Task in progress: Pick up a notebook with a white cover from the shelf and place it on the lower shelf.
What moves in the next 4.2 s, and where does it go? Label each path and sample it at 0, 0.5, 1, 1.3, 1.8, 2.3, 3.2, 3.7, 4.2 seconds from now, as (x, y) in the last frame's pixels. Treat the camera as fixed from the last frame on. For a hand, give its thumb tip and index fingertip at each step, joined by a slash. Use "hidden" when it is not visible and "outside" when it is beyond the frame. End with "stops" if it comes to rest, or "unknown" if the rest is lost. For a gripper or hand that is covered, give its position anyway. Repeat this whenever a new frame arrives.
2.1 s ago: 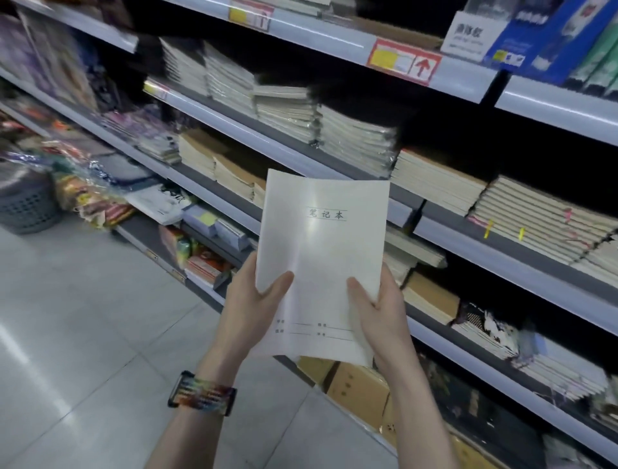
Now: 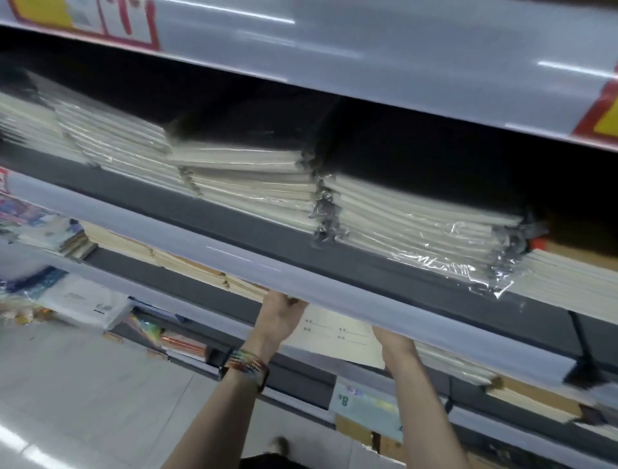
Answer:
white-cover notebook: hidden hidden (333, 313) (335, 311) (343, 309) (346, 309) stops

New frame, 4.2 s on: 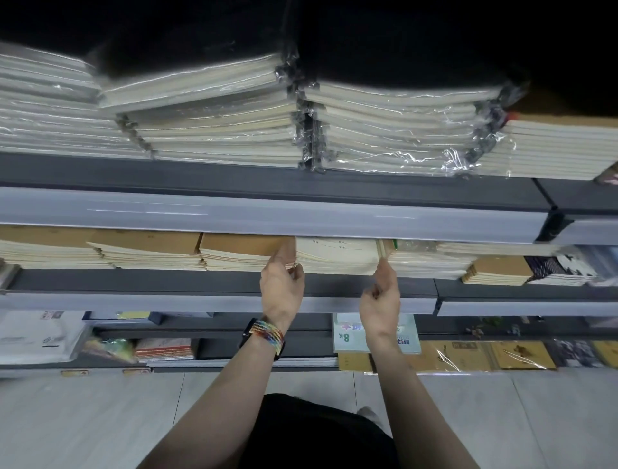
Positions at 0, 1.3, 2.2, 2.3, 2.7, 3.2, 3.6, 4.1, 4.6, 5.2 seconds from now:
left hand: (298, 266)/(290, 248) (304, 251)/(297, 245) (301, 272)/(292, 251) (298, 273)/(292, 251) (303, 268)/(295, 247) (305, 265)/(297, 243) (306, 266)/(298, 246) (315, 265)/(297, 241) (359, 270)/(345, 249) (493, 319)/(478, 286)
right hand: (370, 296)/(383, 260) (356, 271)/(379, 251) (364, 285)/(381, 261) (364, 284)/(380, 261) (365, 281)/(379, 262) (368, 280)/(380, 263) (365, 281)/(375, 265) (371, 281)/(380, 261) (420, 297)/(430, 271) (571, 361)/(579, 333)

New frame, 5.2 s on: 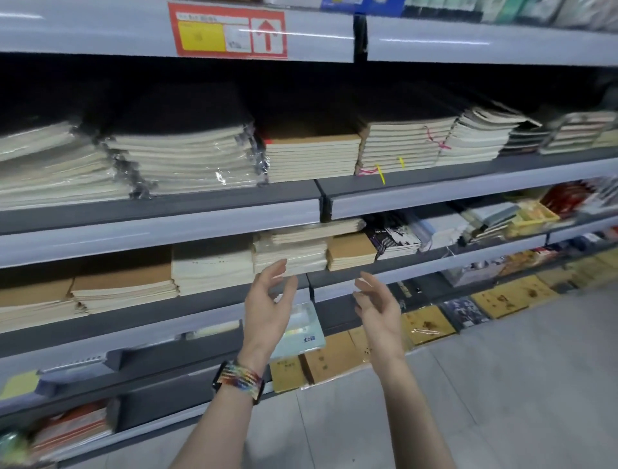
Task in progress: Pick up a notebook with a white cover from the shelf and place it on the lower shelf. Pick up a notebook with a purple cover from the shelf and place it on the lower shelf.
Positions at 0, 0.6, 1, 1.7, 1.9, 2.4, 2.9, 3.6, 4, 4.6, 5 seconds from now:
purple anime-cover notebook: (502, 106) (502, 106) (502, 106) (502, 106) (502, 106) (502, 106) (502, 106) (502, 106) (502, 106) (508, 115) (513, 118)
left hand: (295, 277)/(287, 258) (395, 299)/(390, 278) (461, 306)/(458, 283) (497, 225)/(497, 205) (492, 192)/(491, 173) (473, 141)/(476, 121) (496, 129)/(500, 106) (534, 111)/(528, 100) (537, 100)/(495, 108) (523, 107)/(504, 108) (517, 114)/(513, 113)
right hand: (359, 294)/(359, 274) (465, 332)/(467, 309) (532, 342)/(540, 320) (565, 269)/(574, 250) (561, 232)/(569, 214) (528, 180)/(535, 164) (540, 163)/(543, 147) (566, 143)/(570, 127) (557, 133)/(561, 115) (552, 130)/(554, 114) (566, 125)/(566, 109)

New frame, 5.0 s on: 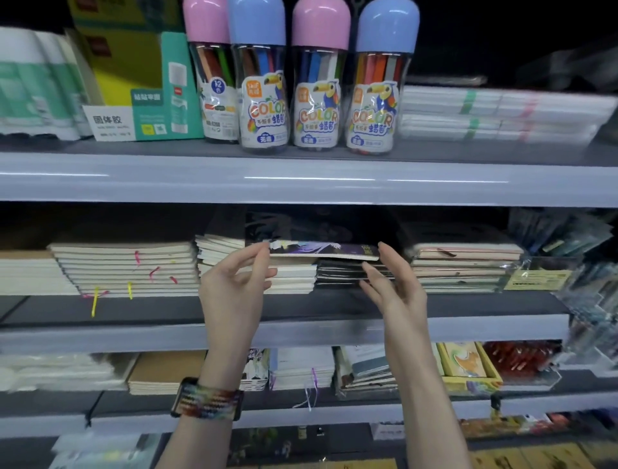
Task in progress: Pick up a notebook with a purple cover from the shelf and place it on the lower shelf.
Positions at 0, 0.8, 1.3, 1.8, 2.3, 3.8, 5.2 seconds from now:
purple anime-cover notebook: (317, 244) (298, 274) (255, 325) (186, 424) (190, 442) (231, 369) (238, 364)
left hand: (264, 249)/(268, 245) (284, 336)/(279, 310) (194, 354)/(189, 336) (136, 438)/(146, 422) (156, 448)/(163, 435) (208, 386)/(203, 370) (211, 393)/(202, 370)
right hand: (368, 269)/(378, 243) (334, 288)/(350, 274) (284, 349)/(295, 330) (213, 421)/(216, 404) (209, 433)/(227, 411) (226, 382)/(250, 365) (246, 403)/(266, 364)

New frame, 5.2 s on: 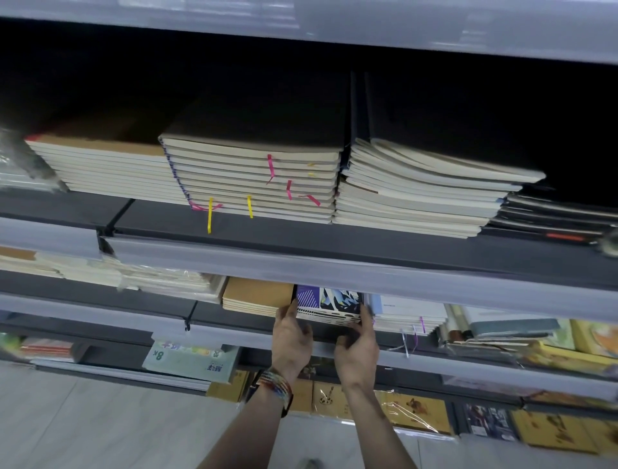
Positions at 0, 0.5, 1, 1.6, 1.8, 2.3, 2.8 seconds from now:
right hand: (342, 338)/(363, 303) (342, 337)/(365, 306) (338, 336)/(363, 306) (346, 337)/(358, 317) stops

